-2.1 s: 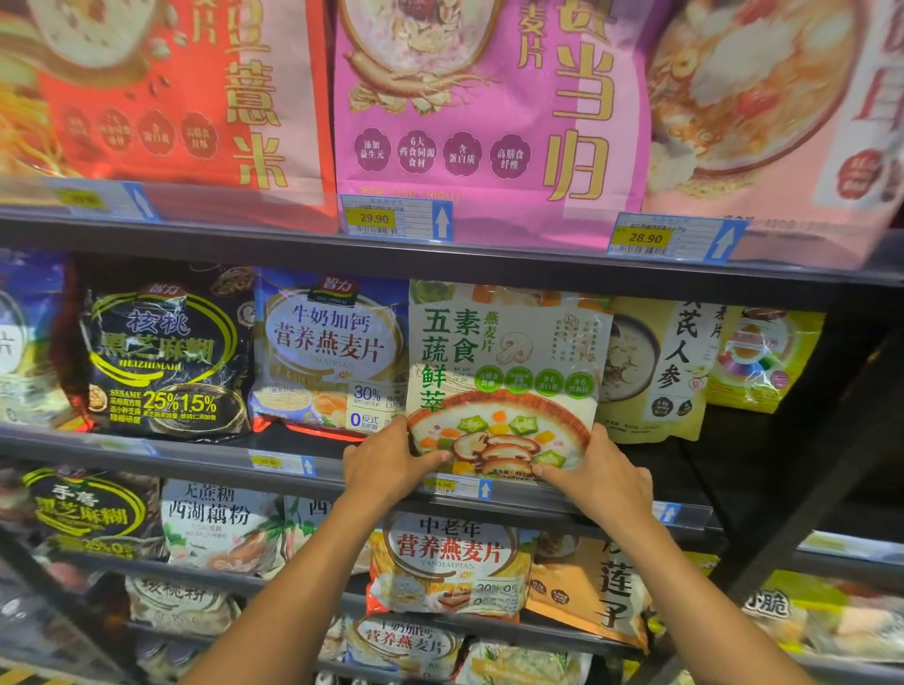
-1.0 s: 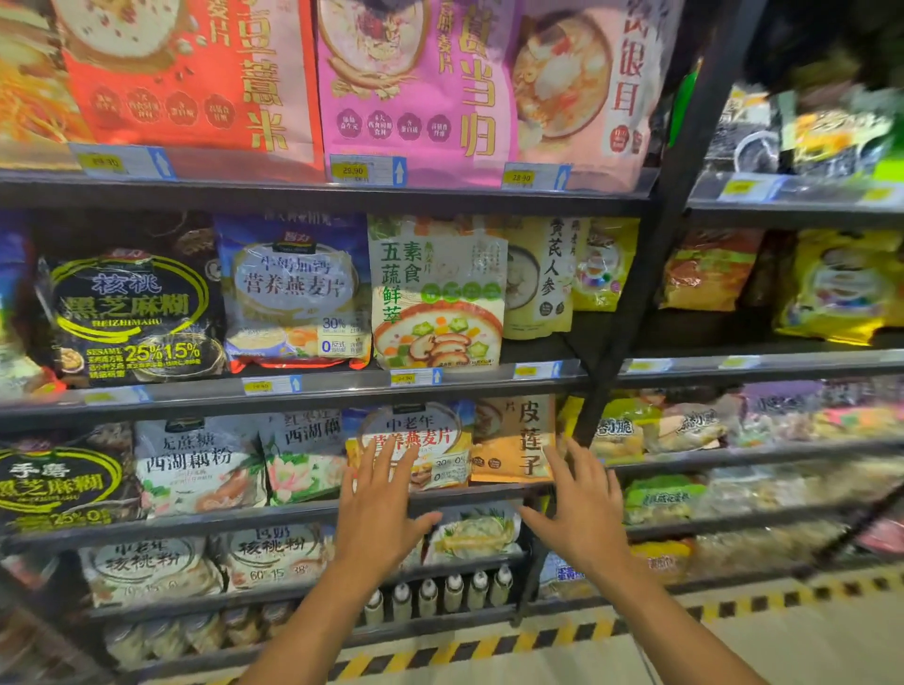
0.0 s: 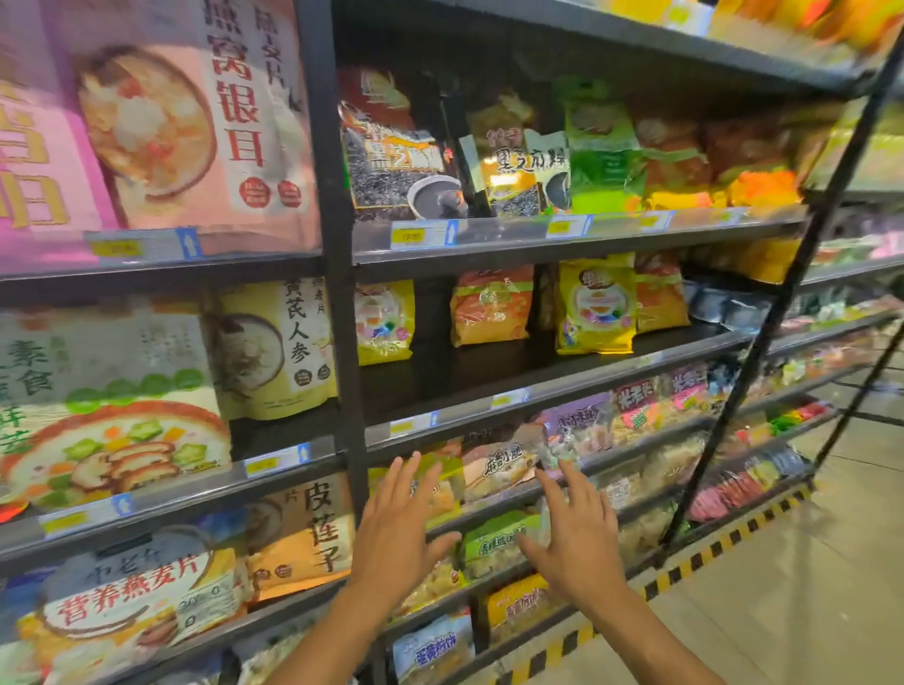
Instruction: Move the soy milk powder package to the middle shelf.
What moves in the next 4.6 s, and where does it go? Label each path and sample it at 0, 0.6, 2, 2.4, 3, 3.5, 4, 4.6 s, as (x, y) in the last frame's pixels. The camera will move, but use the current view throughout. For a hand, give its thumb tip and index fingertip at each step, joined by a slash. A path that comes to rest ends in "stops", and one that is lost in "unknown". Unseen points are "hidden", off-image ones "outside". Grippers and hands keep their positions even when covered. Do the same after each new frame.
yellow soy milk powder bag: (596, 304) (596, 304) (612, 318) (610, 318) (601, 311) (571, 332) (534, 389) (508, 396)
left hand: (463, 527)/(438, 455) (599, 408)/(569, 364) (614, 345)/(585, 355) (609, 337)/(575, 346) (596, 316)/(562, 334) (561, 359)/(542, 365) (525, 432)/(503, 430) (494, 440)/(477, 433)
right hand: (511, 530)/(537, 468) (637, 413)/(659, 377) (634, 311)/(635, 322) (624, 312)/(623, 314) (611, 298)/(613, 296) (583, 326)/(572, 322) (555, 382)/(537, 373) (545, 407)/(515, 394)

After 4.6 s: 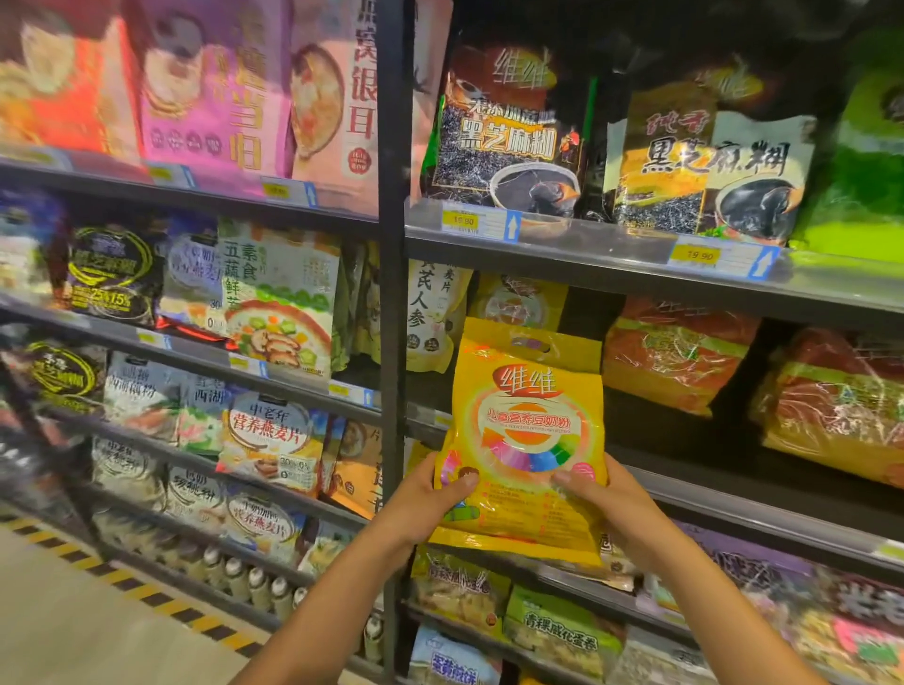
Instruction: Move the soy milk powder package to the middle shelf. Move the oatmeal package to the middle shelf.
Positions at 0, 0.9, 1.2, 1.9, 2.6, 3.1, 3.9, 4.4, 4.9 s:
yellow soy milk powder bag: (523, 441) (522, 342) (518, 348) (509, 342) (509, 334) (505, 327) hidden hidden hidden
left hand: (475, 477)/(473, 461) (483, 353)/(462, 350) (481, 379)/(470, 377) (483, 383)/(482, 367) (489, 393)/(485, 374) (436, 422)/(429, 375) (8, 567)/outside outside outside
right hand: (553, 479)/(555, 450) (533, 376)/(539, 347) (530, 374)/(541, 351) (532, 366)/(542, 352) (533, 377)/(564, 352) (505, 426)/(525, 388) (142, 478)/(140, 425) (27, 441)/(30, 393) outside

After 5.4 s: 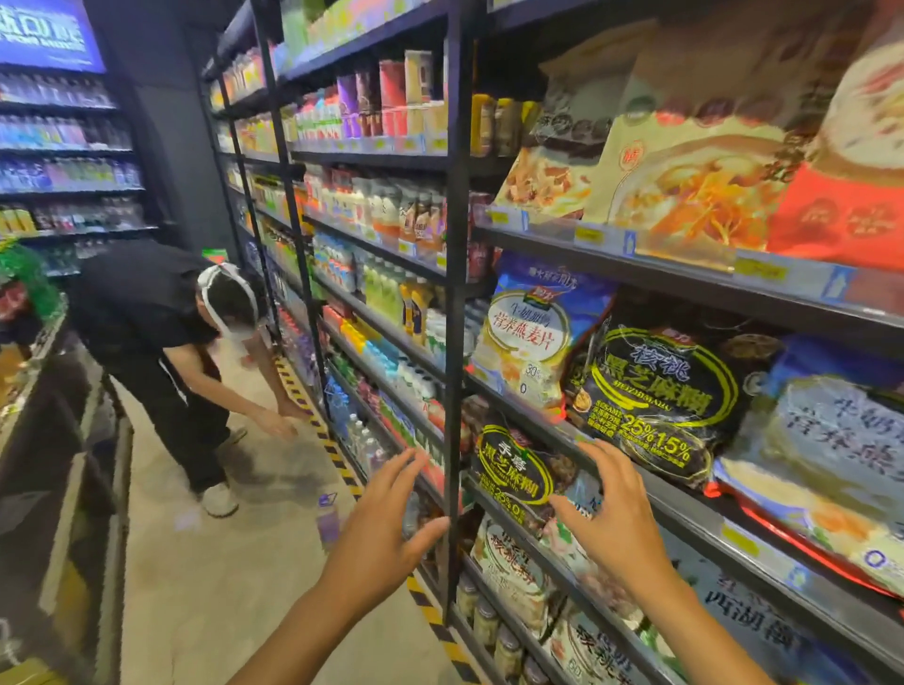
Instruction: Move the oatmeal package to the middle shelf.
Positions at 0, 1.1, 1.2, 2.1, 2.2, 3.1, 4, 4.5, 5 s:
blue milk calcium oatmeal bag: (534, 333) (529, 328) (531, 329) (533, 329) (533, 327) (538, 331) (591, 515) (657, 621) (760, 499)
left hand: (448, 517)/(428, 450) (503, 334)/(485, 305) (505, 326)/(481, 302) (517, 325)/(488, 308) (519, 319)/(491, 309) (510, 303)/(513, 305) (526, 488)/(558, 476) (588, 572)/(615, 534) (697, 468)/(709, 440)
right hand: (550, 495)/(578, 444) (531, 385)/(574, 364) (528, 382)/(572, 363) (528, 371)/(559, 354) (529, 365)/(560, 347) (543, 353)/(588, 353) (627, 622)/(689, 638) outside (792, 627)/outside

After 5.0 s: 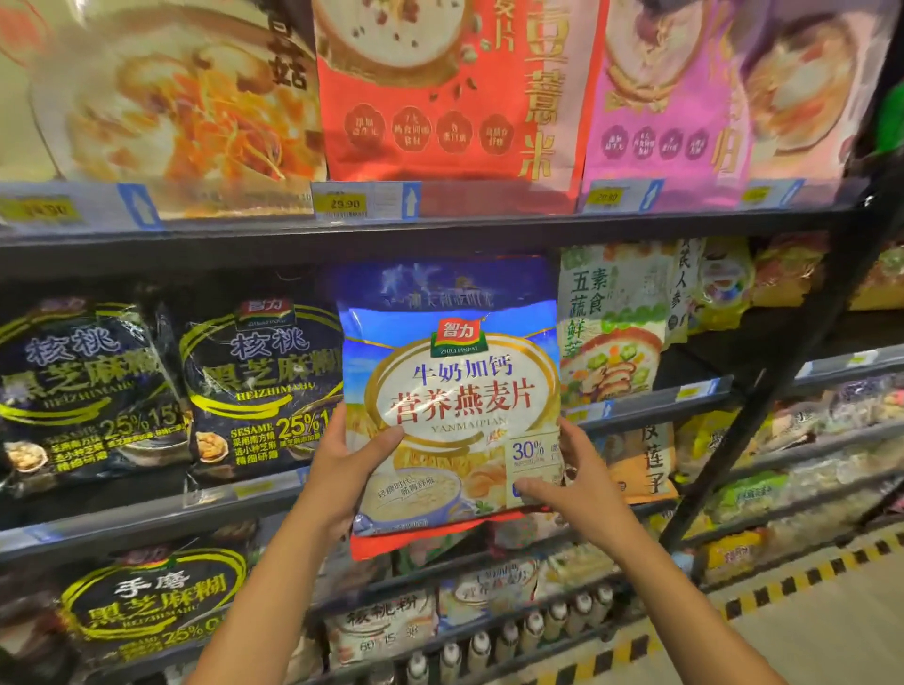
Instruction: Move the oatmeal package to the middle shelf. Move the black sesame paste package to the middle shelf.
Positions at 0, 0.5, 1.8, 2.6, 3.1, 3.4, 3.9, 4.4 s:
blue milk calcium oatmeal bag: (452, 417) (452, 356) (462, 354) (464, 351) (468, 348) (473, 346) (481, 345) (481, 345)
left hand: (404, 432)/(380, 394) (407, 351)/(395, 349) (423, 374)/(397, 377) (425, 411)/(410, 436) (427, 414)/(425, 428) (414, 433)/(416, 412) (293, 470)/(212, 418) (245, 428)/(176, 419)
right hand: (516, 484)/(546, 419) (495, 400)/(526, 355) (500, 399)/(544, 370) (497, 415)/(491, 421) (488, 417)/(492, 419) (492, 432)/(490, 420) (388, 493)/(419, 415) (311, 448)/(362, 382)

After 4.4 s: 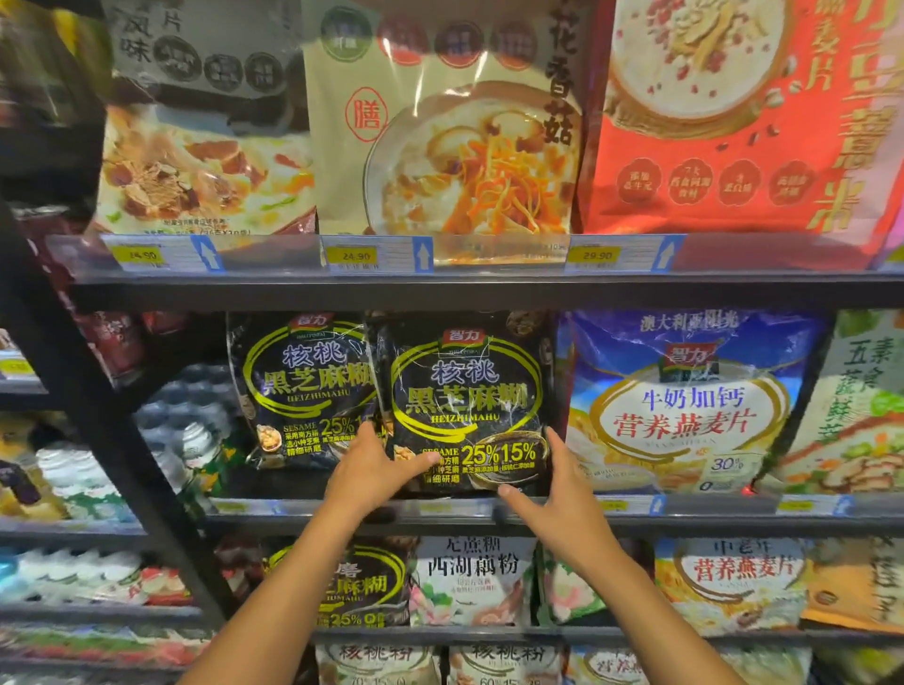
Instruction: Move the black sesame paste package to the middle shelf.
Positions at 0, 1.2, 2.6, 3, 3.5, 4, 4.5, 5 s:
black walnut sesame paste bag: (463, 403) (465, 404) (451, 408) (444, 434) (454, 544) (378, 558) (314, 439) (300, 397)
left hand: (441, 452)/(376, 429) (421, 450)/(387, 430) (412, 441)/(371, 395) (383, 476)/(350, 428) (383, 637)/(364, 567) (308, 635)/(287, 599) (253, 496)/(234, 465) (249, 438)/(225, 408)
right hand: (501, 484)/(549, 424) (500, 472)/(532, 428) (506, 452)/(532, 416) (538, 473)/(550, 445) (524, 546)/(518, 506) (444, 576)/(451, 521) (347, 446)/(378, 413) (331, 407)/(365, 413)

